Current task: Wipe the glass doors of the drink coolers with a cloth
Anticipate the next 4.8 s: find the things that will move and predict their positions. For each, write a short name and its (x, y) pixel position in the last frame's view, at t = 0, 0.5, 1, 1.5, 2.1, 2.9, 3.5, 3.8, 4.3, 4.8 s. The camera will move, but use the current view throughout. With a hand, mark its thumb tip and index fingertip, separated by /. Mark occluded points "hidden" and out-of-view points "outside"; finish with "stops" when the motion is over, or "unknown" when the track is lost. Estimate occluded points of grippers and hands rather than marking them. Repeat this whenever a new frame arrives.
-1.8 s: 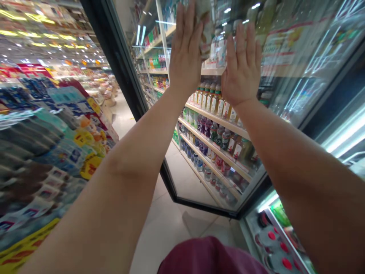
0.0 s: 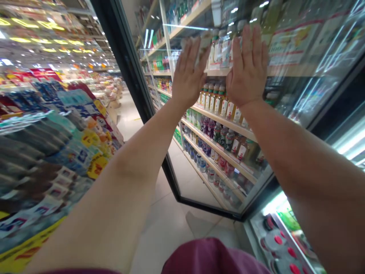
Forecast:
crumpled off-white cloth: (200, 49) (186, 42) (201, 53) (210, 68) (190, 34) (224, 61) (221, 74) (247, 26) (226, 37) (226, 21)
left hand: (204, 75)/(210, 52) (198, 71)/(197, 49) (203, 74)/(211, 60) (205, 77)/(215, 64) (200, 64)/(203, 41) (225, 80)/(226, 50) (200, 82)/(199, 57) stops
right hand: (233, 66)/(233, 38) (232, 68)/(231, 37) (230, 68)/(230, 38) (230, 67)/(230, 38) (232, 67)/(228, 37) (216, 81)/(220, 50) (216, 94)/(207, 80) (227, 60)/(221, 38) (217, 57)/(206, 36) (215, 51)/(203, 29)

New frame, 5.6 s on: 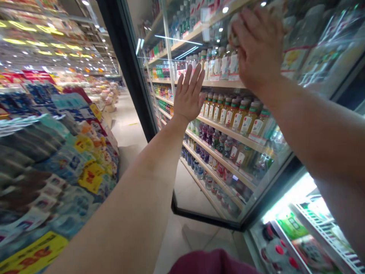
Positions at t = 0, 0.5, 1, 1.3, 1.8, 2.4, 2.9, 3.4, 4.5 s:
crumpled off-white cloth: (255, 23) (222, 46) (223, 49) (225, 53) (242, 42) (242, 52) (236, 57) (254, 30) (234, 34)
right hand: (231, 57)/(225, 33) (213, 62)/(204, 43) (214, 72)/(203, 56) (216, 73)/(205, 56) (228, 69)/(218, 49) (230, 72)/(220, 53) (228, 77)/(215, 59) (233, 61)/(225, 39) (217, 63)/(208, 42)

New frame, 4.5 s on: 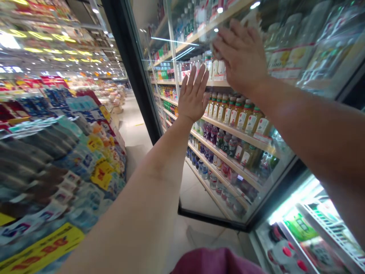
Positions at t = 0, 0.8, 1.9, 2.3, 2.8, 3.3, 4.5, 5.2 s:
crumpled off-white cloth: (237, 35) (244, 24) (259, 38) (256, 43) (236, 76) (252, 37) (225, 50) (232, 62)
right hand: (221, 63)/(212, 43) (223, 57)/(215, 35) (235, 69)/(227, 50) (237, 75)/(224, 55) (230, 88)/(216, 76) (232, 65)/(224, 48) (216, 67)/(204, 53) (226, 77)/(214, 65)

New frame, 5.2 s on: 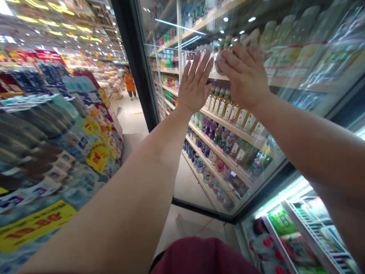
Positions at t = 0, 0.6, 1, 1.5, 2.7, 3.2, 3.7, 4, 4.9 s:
crumpled off-white cloth: (238, 51) (273, 27) (270, 28) (251, 49) (255, 56) (256, 40) (240, 24) (222, 28) (244, 40)
right hand: (230, 67)/(219, 53) (245, 62)/(243, 39) (242, 65)/(237, 40) (237, 72)/(227, 54) (242, 72)/(233, 54) (236, 66)/(228, 47) (226, 46)/(223, 27) (218, 39)/(214, 21) (234, 59)/(224, 42)

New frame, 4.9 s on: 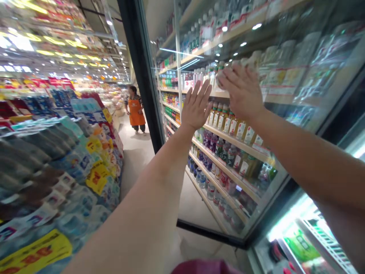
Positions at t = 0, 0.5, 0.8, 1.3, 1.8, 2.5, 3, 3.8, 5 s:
crumpled off-white cloth: (237, 70) (258, 76) (242, 86) (249, 74) (219, 91) (196, 108) (233, 105) (293, 109) (265, 68)
left hand: (210, 106)/(212, 87) (210, 105)/(208, 89) (207, 110)/(205, 94) (198, 113)/(193, 98) (183, 116)/(181, 103) (167, 119)/(167, 105) (186, 122)/(180, 106) (187, 121)/(184, 107) (184, 92)/(179, 74)
right hand: (230, 85)/(220, 72) (241, 96)/(230, 80) (236, 99)/(223, 83) (232, 96)/(221, 77) (213, 107)/(199, 92) (195, 117)/(184, 110) (228, 119)/(220, 104) (285, 112)/(299, 94) (249, 91)/(248, 66)

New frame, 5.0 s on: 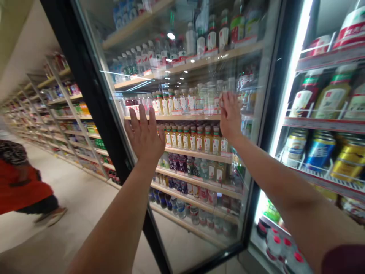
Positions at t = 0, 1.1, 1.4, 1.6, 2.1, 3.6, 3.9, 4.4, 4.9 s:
crumpled off-white cloth: (229, 100) (199, 94) (186, 91) (207, 73) (187, 104) (227, 118) (248, 99) (223, 118) (222, 106)
right hand: (221, 117)/(217, 99) (198, 107)/(188, 92) (189, 99)/(176, 87) (194, 85)/(186, 70) (191, 112)/(177, 103) (228, 122)/(219, 114) (237, 110)/(236, 94) (224, 123)/(217, 115) (218, 120)/(212, 110)

